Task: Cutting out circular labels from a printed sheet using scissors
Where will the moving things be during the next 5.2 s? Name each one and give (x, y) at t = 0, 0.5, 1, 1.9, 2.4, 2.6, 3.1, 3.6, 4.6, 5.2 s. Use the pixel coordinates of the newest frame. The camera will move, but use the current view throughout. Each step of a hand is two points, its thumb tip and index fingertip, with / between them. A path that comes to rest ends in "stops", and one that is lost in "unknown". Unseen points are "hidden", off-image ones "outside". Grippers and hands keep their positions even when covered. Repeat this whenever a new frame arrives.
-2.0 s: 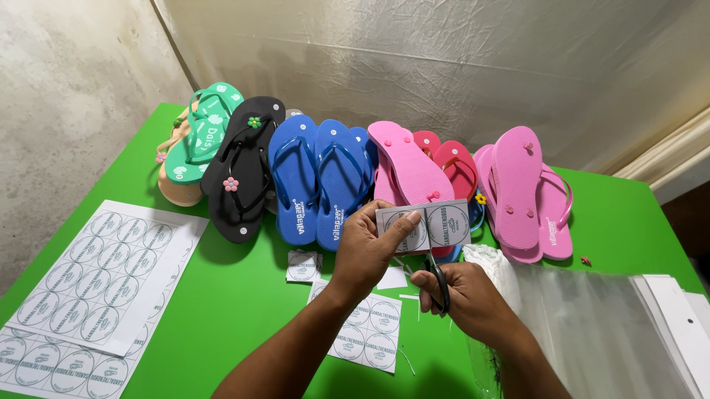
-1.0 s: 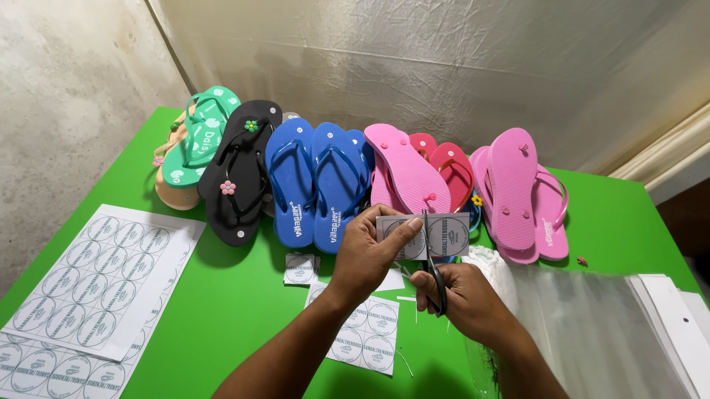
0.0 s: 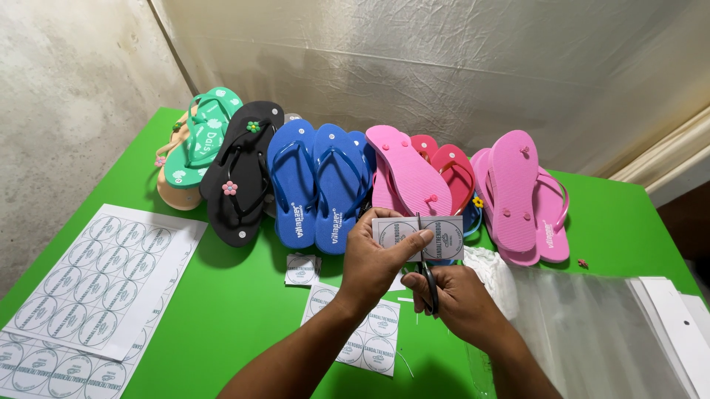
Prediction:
black-handled scissors: (427, 273) (424, 274) (433, 281) (511, 244) (532, 243) (528, 243) (508, 246) (512, 244) (357, 362) (503, 246)
square paper label with round logo: (442, 237) (438, 239) (397, 196) (452, 255) (461, 234) (460, 233) (439, 240) (441, 245) (294, 149) (421, 224)
square paper label with round logo: (395, 238) (393, 239) (355, 212) (408, 249) (401, 305) (397, 307) (387, 314) (387, 314) (388, 305) (403, 320)
small sheet of six printed labels: (353, 329) (353, 329) (353, 329) (353, 329) (353, 329) (353, 329) (353, 329) (353, 329) (339, 328) (368, 338)
left hand: (427, 235)/(401, 226) (425, 235)/(400, 219) (380, 202)/(356, 194) (430, 262)/(421, 253) (402, 322)/(398, 304) (409, 329)/(406, 283) (429, 252)/(427, 252) (437, 260)/(431, 258) (303, 163)/(296, 185) (430, 238)/(420, 243)
right hand: (405, 276)/(420, 311) (401, 277)/(417, 315) (412, 296)/(415, 310) (467, 251)/(488, 234) (479, 237)/(501, 225) (477, 237)/(497, 226) (451, 242)/(474, 229) (461, 239)/(483, 229) (373, 389)/(352, 344) (454, 244)/(478, 239)

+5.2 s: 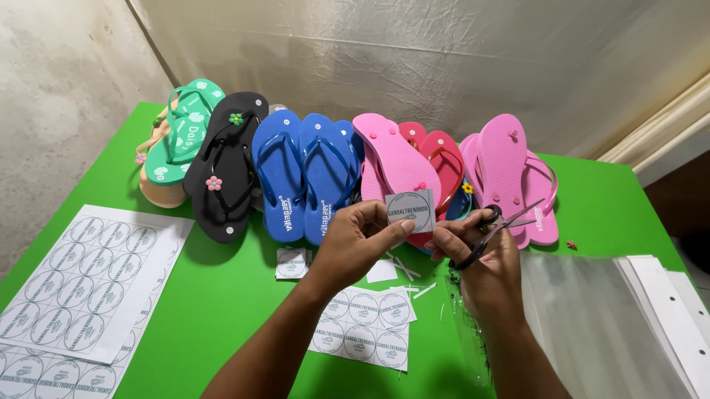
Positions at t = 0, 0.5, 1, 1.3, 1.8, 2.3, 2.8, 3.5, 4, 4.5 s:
black-handled scissors: (491, 231) (489, 234) (435, 244) (422, 254) (416, 256) stops
square paper label with round logo: (409, 212) (414, 220) (390, 196) stops
left hand: (418, 225)/(409, 231) (422, 222)/(419, 228) (396, 207)/(398, 200) (396, 207)/(396, 204) (398, 209)/(396, 210) (401, 210)/(399, 210) (400, 211)/(394, 217) (398, 210)/(396, 209) stops
right hand: (442, 231)/(467, 225) (435, 231)/(463, 226) (414, 247)/(406, 267) (407, 259)/(398, 285) (406, 262)/(398, 291) (407, 260)/(399, 290) (408, 259)/(400, 290) (402, 258)/(400, 293) stops

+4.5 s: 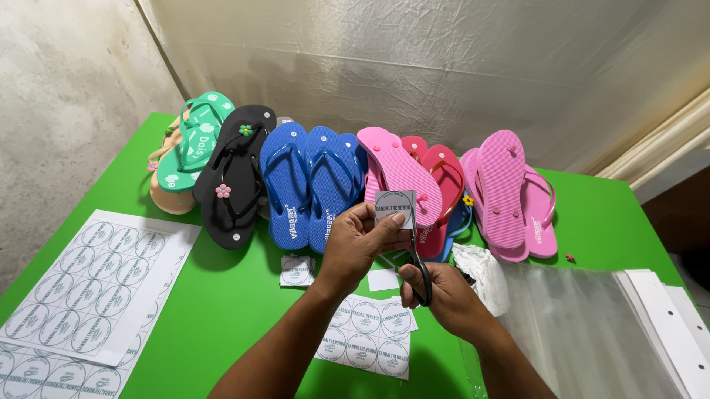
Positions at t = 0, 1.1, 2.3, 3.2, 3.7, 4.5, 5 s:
square paper label with round logo: (395, 209) (391, 219) (385, 220) (391, 225) stops

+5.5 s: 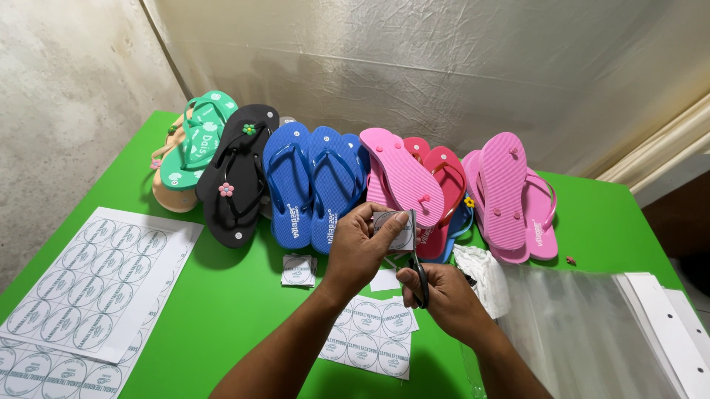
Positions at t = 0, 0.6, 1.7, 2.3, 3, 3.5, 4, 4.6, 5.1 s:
black-handled scissors: (417, 264) (417, 263) (497, 246) (492, 238) (454, 292) (448, 294) (443, 294) (443, 294) (451, 293)
square paper label with round logo: (394, 229) (393, 230) (418, 245) (433, 235) (406, 206) (358, 235) (301, 272) stops
left hand: (405, 216)/(399, 222) (405, 215)/(399, 222) (423, 235)/(425, 237) (420, 238)/(417, 233) (392, 213)/(389, 214) (343, 237)/(342, 244) (289, 269)/(284, 276) (291, 268)/(278, 268) (327, 285)/(298, 260)
right hand: (400, 271)/(406, 303) (399, 271)/(407, 302) (441, 258)/(462, 244) (454, 241)/(481, 233) (435, 296)/(435, 293) (430, 298)/(431, 290) (425, 296)/(431, 292) (425, 296)/(430, 292) (430, 294)/(430, 291)

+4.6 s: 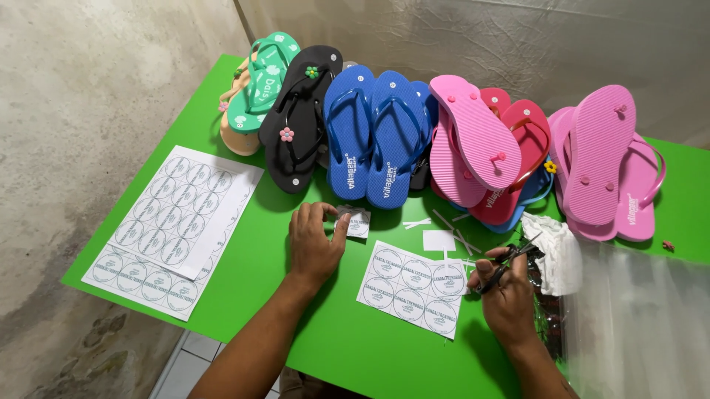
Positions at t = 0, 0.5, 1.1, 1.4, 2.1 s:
black-handled scissors: (503, 262) (512, 261) (518, 259) (534, 263) (540, 260)
left hand: (346, 217)/(334, 216) (380, 238)/(353, 211) (377, 236)/(361, 225) (385, 243)/(376, 227) (458, 300)/(439, 260)
right hand: (482, 261)/(487, 258) (489, 260)/(487, 257) (498, 254)/(493, 255) (522, 253)/(514, 252) (529, 253)/(516, 253)

